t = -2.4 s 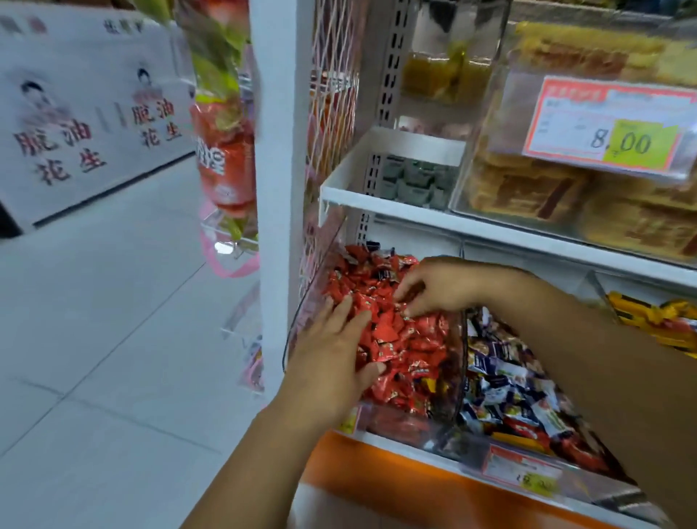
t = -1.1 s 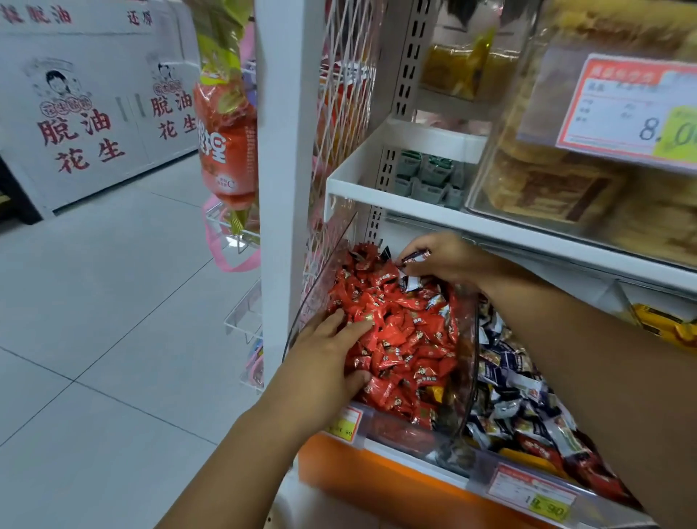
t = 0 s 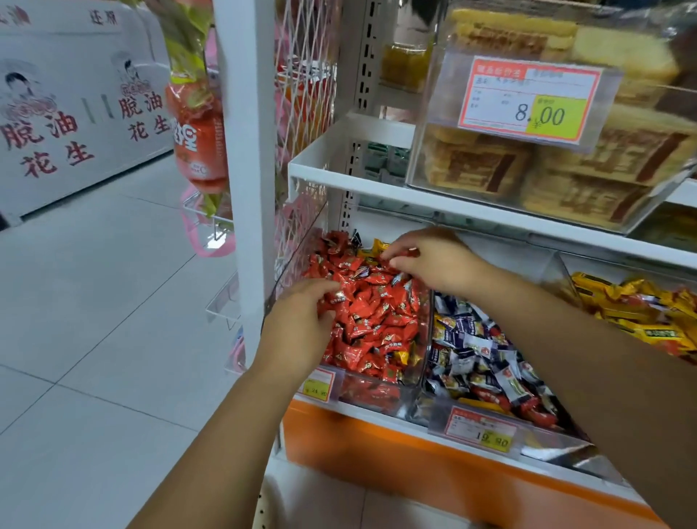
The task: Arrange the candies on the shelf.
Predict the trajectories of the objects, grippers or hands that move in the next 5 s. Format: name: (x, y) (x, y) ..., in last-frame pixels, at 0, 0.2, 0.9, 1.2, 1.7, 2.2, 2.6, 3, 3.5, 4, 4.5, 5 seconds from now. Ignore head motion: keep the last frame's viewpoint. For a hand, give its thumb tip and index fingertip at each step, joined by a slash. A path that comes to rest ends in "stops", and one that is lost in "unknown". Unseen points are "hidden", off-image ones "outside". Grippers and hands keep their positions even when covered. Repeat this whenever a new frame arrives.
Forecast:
purple and white wrapped candy: hidden hidden hidden hidden hidden (385, 297) (410, 235) hidden hidden hidden hidden hidden
yellow wrapped candy: hidden hidden hidden hidden hidden hidden hidden hidden (358, 260) (312, 276) (310, 282) (325, 285)
yellow wrapped candy: hidden hidden hidden hidden hidden hidden hidden hidden hidden hidden (375, 263) (346, 275)
left hand: (328, 308)/(340, 278) (348, 307)/(353, 277) (363, 329)/(363, 288) (349, 338)/(347, 290) (343, 354)/(341, 306) (350, 352)/(345, 300) (349, 351)/(345, 297) (364, 327)/(362, 280) (358, 285)/(337, 247) (323, 270)/(332, 269) (326, 279)/(330, 276) (359, 283)/(350, 270)
right hand: (391, 257)/(382, 253) (354, 280)/(349, 271) (413, 258)/(404, 259) (398, 279)/(400, 281) (391, 293)/(385, 275) (398, 271)/(387, 267) (401, 241)/(404, 243) (370, 279)/(363, 274) (363, 245)/(361, 244) (391, 271)/(376, 268) (378, 261)/(374, 259) (351, 258)/(346, 259)

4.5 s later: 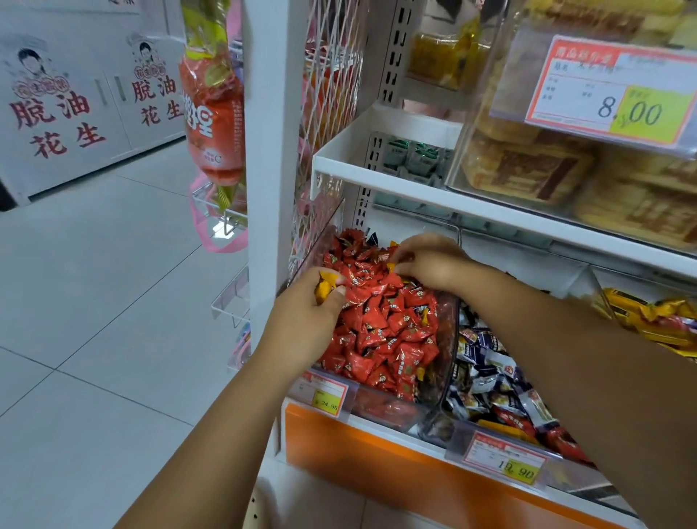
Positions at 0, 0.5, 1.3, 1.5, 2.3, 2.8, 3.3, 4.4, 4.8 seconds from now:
yellow wrapped candy: (326, 286) (342, 291) (326, 291) (323, 287) (315, 297) (324, 286) (318, 292) (322, 296) (308, 299)
yellow wrapped candy: (392, 266) (366, 280) (346, 288) (345, 282) (332, 294) (339, 285) (333, 294) hidden hidden
yellow wrapped candy: hidden hidden (403, 240) (391, 280) (341, 327) (348, 319) (337, 327) hidden hidden
yellow wrapped candy: hidden hidden hidden hidden hidden (390, 272) (351, 296) (351, 296) (335, 297)
left hand: (343, 284)/(347, 280) (380, 291)/(371, 276) (354, 300)/(348, 276) (360, 293)/(347, 257) (351, 305)/(342, 288) (369, 288)/(356, 263) (361, 290)/(347, 279) (378, 309)/(354, 275) (360, 312)/(339, 279)
right hand: (395, 264)/(391, 262) (372, 262)/(365, 262) (402, 243)/(397, 229) (390, 270)/(383, 254) (383, 268)/(378, 257) (386, 253)/(395, 247) (411, 276)/(404, 274) (359, 282)/(356, 268) (426, 316)/(417, 306)

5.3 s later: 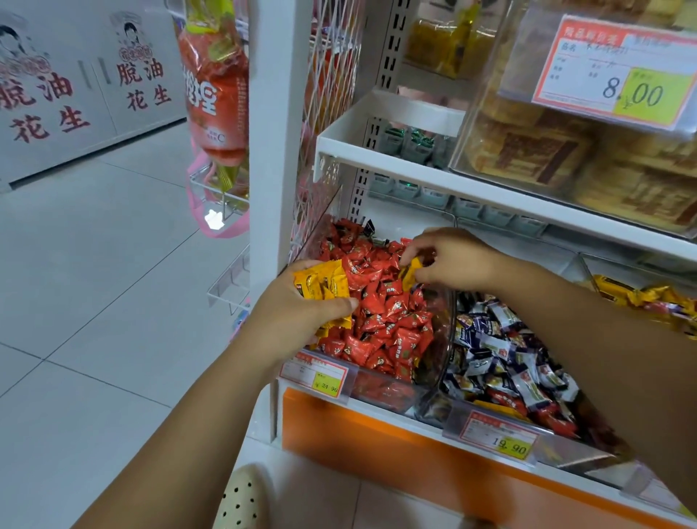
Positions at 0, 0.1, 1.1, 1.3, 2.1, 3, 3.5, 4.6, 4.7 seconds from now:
yellow wrapped candy: hidden hidden hidden hidden hidden (418, 343) (390, 296) (345, 293) (358, 301)
yellow wrapped candy: hidden hidden hidden hidden hidden hidden hidden (384, 303) (381, 322)
left hand: (360, 296)/(338, 264) (362, 291)/(341, 263) outside outside/(684, 316) (372, 325)/(371, 279) (364, 346)/(366, 278) (394, 324)/(388, 271) (367, 294)/(365, 271) (380, 306)/(378, 272)
right hand: (412, 276)/(400, 266) (419, 258)/(408, 247) outside outside (437, 296)/(408, 279) (413, 320)/(412, 316) (390, 309)/(387, 294) (398, 303)/(386, 290) (384, 297)/(377, 287)

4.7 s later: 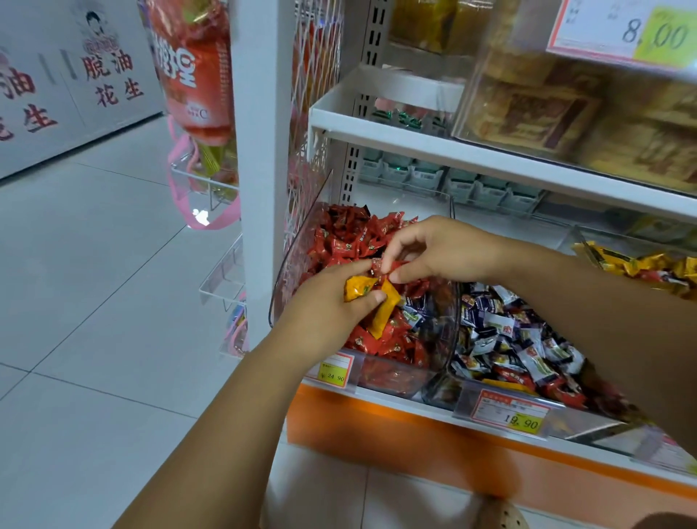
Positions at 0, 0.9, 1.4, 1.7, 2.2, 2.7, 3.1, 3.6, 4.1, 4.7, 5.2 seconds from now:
yellow wrapped candy: (359, 287) (344, 279) (327, 279) (326, 277) (347, 277) (308, 283) (294, 288) (269, 294) (263, 295) stops
yellow wrapped candy: (384, 308) (363, 263) (342, 263) (340, 266) (364, 265) (314, 269) (300, 272) (280, 277) (275, 278) stops
yellow wrapped candy: hidden hidden (397, 273) (394, 273) (381, 261) (323, 255) (308, 257) (293, 264) (291, 266) stops
left hand: (383, 290)/(378, 256) (367, 281)/(359, 284) (347, 282)/(344, 280) (359, 279)/(333, 299) (389, 282)/(387, 282) (337, 278)/(334, 261) (326, 280)/(325, 267) (308, 288)/(308, 284) (305, 287)/(305, 286) (305, 289)/(306, 297) (306, 292)/(304, 291)
right hand: (386, 281)/(379, 271) (389, 241)/(382, 244) (396, 288)/(390, 266) (396, 276)/(394, 268) (380, 248)/(380, 247) (342, 281)/(332, 257) (349, 233)/(348, 234) (353, 317)/(322, 286) (363, 289)/(342, 255) (340, 306)/(343, 305) (317, 283)/(315, 292)

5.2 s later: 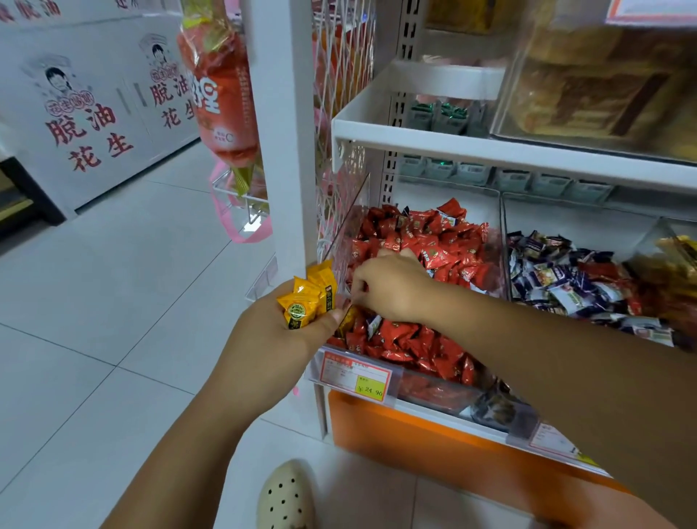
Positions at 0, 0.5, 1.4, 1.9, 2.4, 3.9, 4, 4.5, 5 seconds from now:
yellow wrapped candy: (296, 311) (297, 308) (317, 300) (291, 309) (301, 311) (307, 310) (310, 308) (521, 307) hidden
yellow wrapped candy: (307, 292) (309, 291) (327, 285) (302, 293) (311, 295) (317, 294) (322, 292) (535, 291) hidden
yellow wrapped candy: (323, 284) (325, 283) (344, 280) (322, 288) (329, 290) (336, 291) (340, 289) (558, 290) hidden
yellow wrapped candy: (347, 320) (347, 322) (398, 303) (356, 316) (372, 316) (381, 319) (391, 317) outside hidden
left hand: (339, 304)/(337, 303) (342, 308)/(334, 311) (369, 315)/(366, 303) (347, 315)/(342, 315) (351, 318)/(347, 310) (356, 322)/(353, 304) (359, 319)/(357, 296) (579, 332)/(584, 332) outside
right hand: (355, 290)/(354, 299) (346, 311)/(339, 307) (388, 290)/(371, 250) (402, 306)/(381, 275) (426, 339)/(381, 304) (405, 295)/(394, 278) (401, 276)/(394, 260) (670, 295)/(663, 276) outside

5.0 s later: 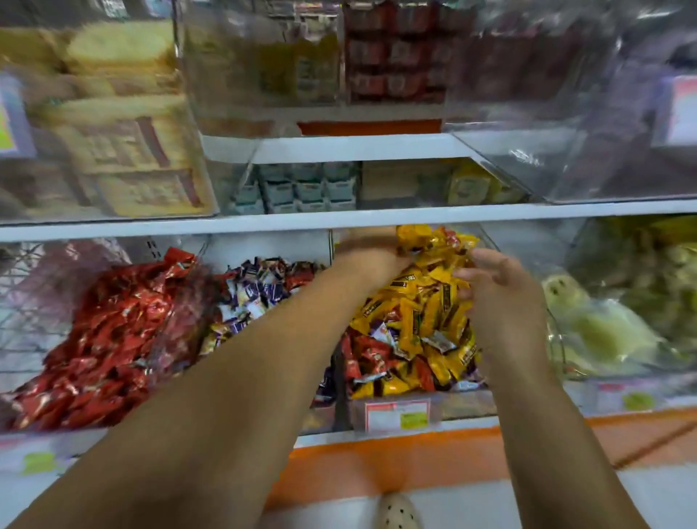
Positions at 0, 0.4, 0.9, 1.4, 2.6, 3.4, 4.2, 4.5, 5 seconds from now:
purple and white wrapped candy: hidden hidden hidden hidden hidden hidden hidden (21, 416) outside
left hand: (420, 254)/(404, 228) (343, 303)/(338, 253) outside outside outside outside (40, 385)/(41, 355) outside outside
right hand: (479, 274)/(466, 253) (421, 274)/(397, 260) (97, 346)/(75, 323) (36, 409)/(28, 390) (85, 382)/(72, 354) (55, 384)/(53, 366) (43, 370)/(19, 358) (65, 358)/(51, 349) outside

